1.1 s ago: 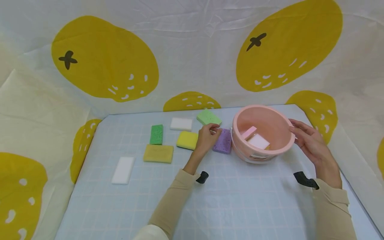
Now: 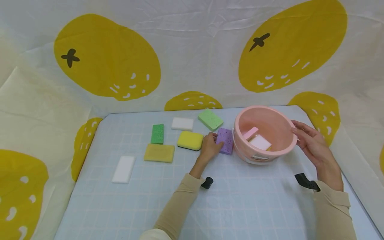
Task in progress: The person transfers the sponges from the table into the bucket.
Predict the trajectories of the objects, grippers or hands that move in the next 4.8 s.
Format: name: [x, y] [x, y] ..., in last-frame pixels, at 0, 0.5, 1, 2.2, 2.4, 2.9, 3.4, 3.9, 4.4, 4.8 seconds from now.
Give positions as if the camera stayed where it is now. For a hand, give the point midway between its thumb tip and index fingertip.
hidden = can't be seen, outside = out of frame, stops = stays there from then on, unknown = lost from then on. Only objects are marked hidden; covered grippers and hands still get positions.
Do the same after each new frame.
purple sponge: [225, 141] [225, 142] [225, 142] [217, 132] [219, 128] [229, 120] [241, 113] [253, 111] [262, 117] [268, 127]
left hand: [220, 140] [218, 139] [218, 140] [209, 132] [210, 127] [220, 117] [232, 110] [245, 107] [255, 112] [262, 120]

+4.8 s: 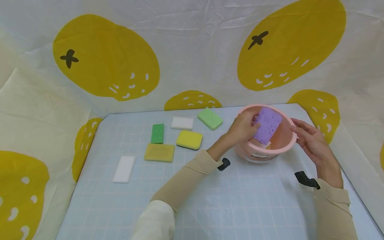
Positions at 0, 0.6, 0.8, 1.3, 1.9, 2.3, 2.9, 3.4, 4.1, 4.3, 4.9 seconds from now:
purple sponge: [267, 125] [270, 135] [266, 139] [265, 139] [262, 138] stops
left hand: [261, 119] [265, 137] [264, 138] [267, 130] [256, 116] [243, 110] [225, 107] [214, 109] [202, 111] [202, 114] [202, 117]

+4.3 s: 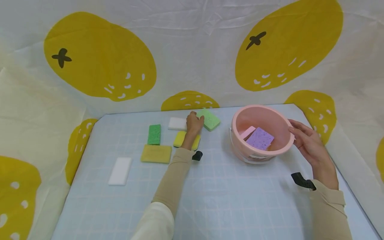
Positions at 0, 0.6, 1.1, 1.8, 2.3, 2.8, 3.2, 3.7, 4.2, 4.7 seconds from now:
light green sponge: [208, 119] [208, 119] [210, 118] [210, 116] [217, 110] [230, 110] [242, 113] [251, 118] [257, 120] [257, 127]
left hand: [199, 114] [200, 117] [199, 114] [201, 109] [206, 104] [220, 102] [232, 103] [244, 106] [251, 108] [257, 119]

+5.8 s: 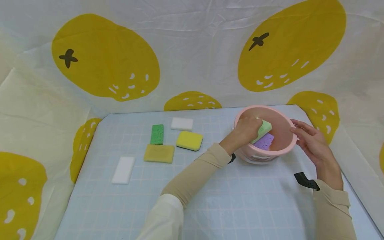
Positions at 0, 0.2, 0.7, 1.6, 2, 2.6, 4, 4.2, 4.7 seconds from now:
left hand: [258, 129] [259, 129] [259, 122] [235, 120] [222, 123] [203, 128] [181, 143] [182, 142] [186, 141]

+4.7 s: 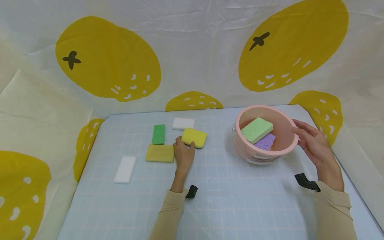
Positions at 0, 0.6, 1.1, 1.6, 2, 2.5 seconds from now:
bright yellow scouring sponge: [194, 137] [195, 137] [197, 136] [202, 132] [209, 127] [221, 122]
left hand: [187, 141] [186, 137] [187, 134] [192, 128] [198, 123] [211, 117]

